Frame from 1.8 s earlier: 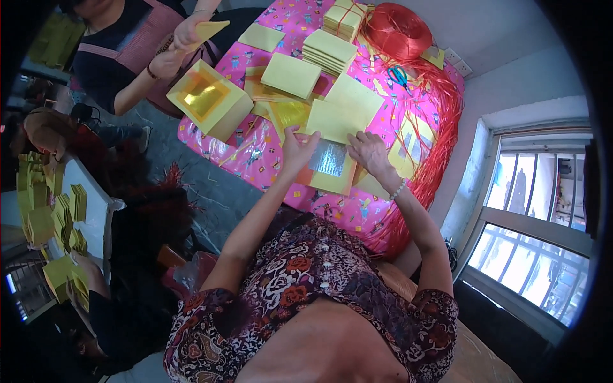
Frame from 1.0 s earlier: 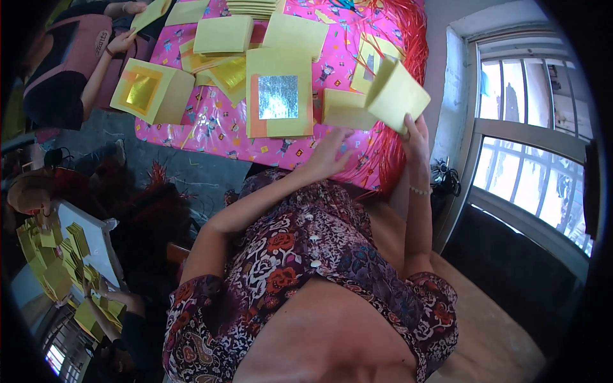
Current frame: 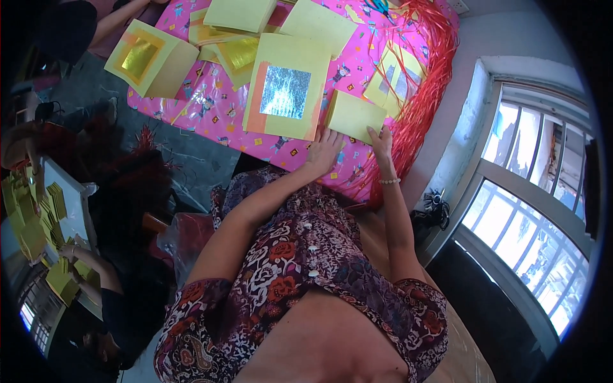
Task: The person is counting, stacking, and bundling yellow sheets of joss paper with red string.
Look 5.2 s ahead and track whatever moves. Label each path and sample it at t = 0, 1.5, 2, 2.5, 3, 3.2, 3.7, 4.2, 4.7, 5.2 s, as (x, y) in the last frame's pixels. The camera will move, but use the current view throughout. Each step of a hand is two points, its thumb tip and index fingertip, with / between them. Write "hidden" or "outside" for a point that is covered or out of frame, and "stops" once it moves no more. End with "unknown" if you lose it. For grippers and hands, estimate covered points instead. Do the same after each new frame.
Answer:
batch of yellow joss paper sheets: (356, 117) (353, 116) (352, 116) (354, 113) (373, 123) stops
left hand: (336, 151)/(342, 129) (330, 131)/(338, 122) (327, 131)/(338, 123) (336, 126)/(338, 121) (345, 168)/(353, 153) (303, 157)/(306, 148) (270, 133)/(273, 116) (270, 124)/(271, 119) (269, 119)/(270, 117) (270, 124)/(272, 114)
right hand: (368, 127)/(371, 123) (363, 130)/(375, 127) (363, 129)/(375, 127) (358, 138)/(375, 123) (372, 119)/(383, 103) (321, 124)/(331, 98) (304, 137)/(309, 117) (311, 130)/(316, 122) (311, 127)/(315, 120) (312, 122)/(317, 117)

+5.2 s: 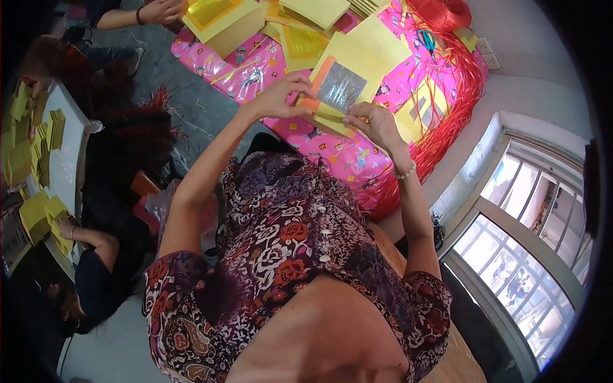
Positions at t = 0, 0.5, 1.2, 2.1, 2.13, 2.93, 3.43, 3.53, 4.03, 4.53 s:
batch of yellow joss paper sheets: (343, 84) (349, 79) (355, 68) (350, 67) stops
left hand: (307, 109)/(312, 102) (318, 82)/(319, 76) (329, 67)/(319, 62) (323, 61)/(312, 47) (323, 61)/(311, 47) (322, 61)/(312, 49) (323, 60)/(320, 56) (322, 59)/(324, 55) (342, 82)/(334, 62) (342, 84)/(334, 62)
right hand: (347, 120)/(351, 117) (357, 134)/(359, 105) (364, 89)/(370, 97) (363, 86)/(368, 93) (363, 86)/(368, 93) (362, 84)/(369, 92) (362, 83)/(369, 92) (361, 83)/(368, 91) (362, 82)/(370, 88) (349, 91)/(359, 89)

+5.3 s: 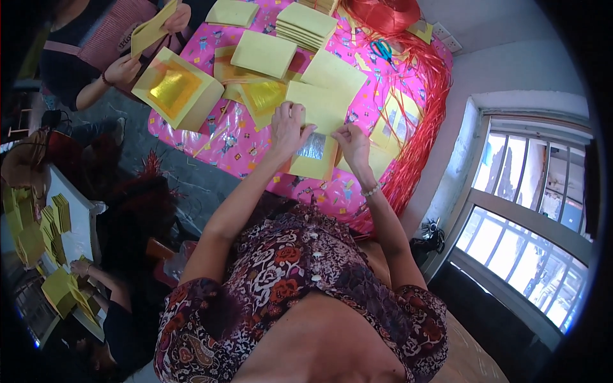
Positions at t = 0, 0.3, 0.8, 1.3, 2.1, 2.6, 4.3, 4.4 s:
batch of yellow joss paper sheets: (316, 107) (316, 104) (316, 105) (315, 106) (319, 105) (318, 102) (357, 155) (357, 155)
left hand: (314, 125)/(302, 108) (313, 125)/(301, 107) (305, 122)/(298, 106) (288, 121)/(295, 110) (289, 117)/(290, 104) (295, 106)/(284, 94) (340, 187)/(345, 171) (340, 186)/(345, 171)
right hand: (335, 133)/(340, 131) (320, 126)/(326, 118) (318, 130)/(326, 121) (321, 130)/(328, 122) (328, 131)/(336, 116) (329, 128)/(335, 119) (371, 169)/(375, 167) (371, 169)/(375, 167)

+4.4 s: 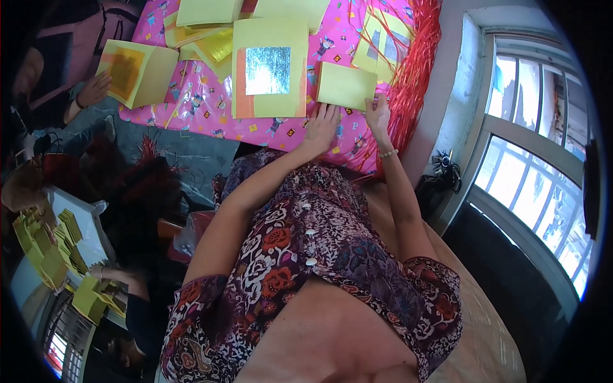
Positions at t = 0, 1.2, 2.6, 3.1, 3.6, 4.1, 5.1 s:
batch of yellow joss paper sheets: (347, 86) (347, 85) (366, 88) stops
batch of yellow joss paper sheets: (270, 69) (270, 69) (284, 62) (284, 62) (286, 62) (285, 63) (279, 45)
left hand: (335, 124)/(337, 106) (342, 113)/(348, 98) (265, 107)/(262, 104) (263, 101)/(263, 99) (264, 100)/(264, 97) (264, 99)/(263, 98) (252, 61)/(246, 62)
right hand: (367, 99)/(371, 97) (378, 93)/(387, 87) (308, 104)/(309, 98) (305, 103)/(309, 99) (306, 100)/(310, 96) (308, 101)/(309, 95) (308, 57)/(320, 61)

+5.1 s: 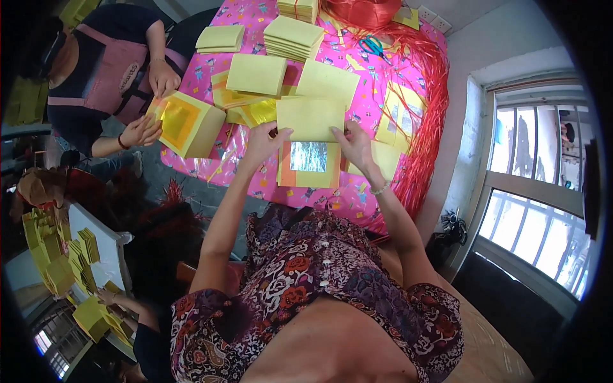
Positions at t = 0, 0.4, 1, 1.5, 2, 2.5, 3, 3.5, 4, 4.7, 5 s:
left hand: (289, 132)/(284, 131) (287, 129)/(279, 122) (288, 125)/(275, 119) (287, 123)/(274, 118) (288, 122)/(278, 118) (292, 123)/(292, 119) (309, 131)/(295, 118) (310, 133)/(296, 118) (314, 138)/(296, 118) stops
right hand: (334, 131)/(344, 135) (333, 129)/(342, 137) (334, 129)/(343, 136) (332, 126)/(341, 133) (332, 126)/(340, 129) (332, 125)/(340, 128) (340, 119)/(351, 119) (322, 138)/(328, 136) (332, 139)/(337, 138) (321, 134)/(324, 126) (321, 139)/(324, 128)

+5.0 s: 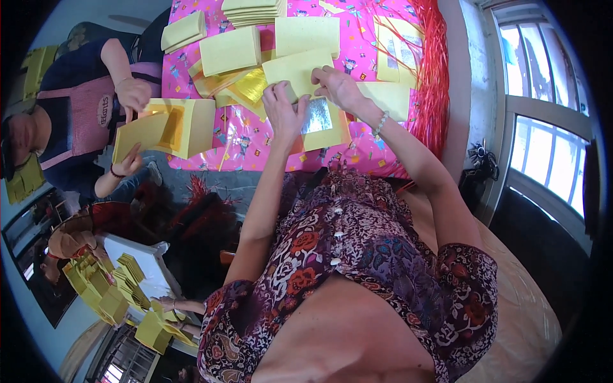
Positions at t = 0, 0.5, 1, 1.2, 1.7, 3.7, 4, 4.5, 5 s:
batch of yellow joss paper sheets: (298, 73) (299, 77) (300, 78) (302, 74) (303, 73) (373, 102) stops
left hand: (306, 97)/(284, 82) (283, 103)/(280, 88) (282, 103)/(280, 88) (284, 101)/(282, 86) (281, 92)/(264, 88) (369, 140)/(370, 123) (362, 138)/(364, 117) (372, 131)/(368, 113) (327, 145)/(328, 128)
right hand: (318, 94)/(318, 82) (319, 92)/(322, 84) (320, 93)/(322, 84) (321, 92)/(323, 80) (324, 95)/(321, 82) (390, 107)/(396, 103) (389, 108)/(397, 101) (395, 108)/(404, 100) (348, 121)/(346, 106)

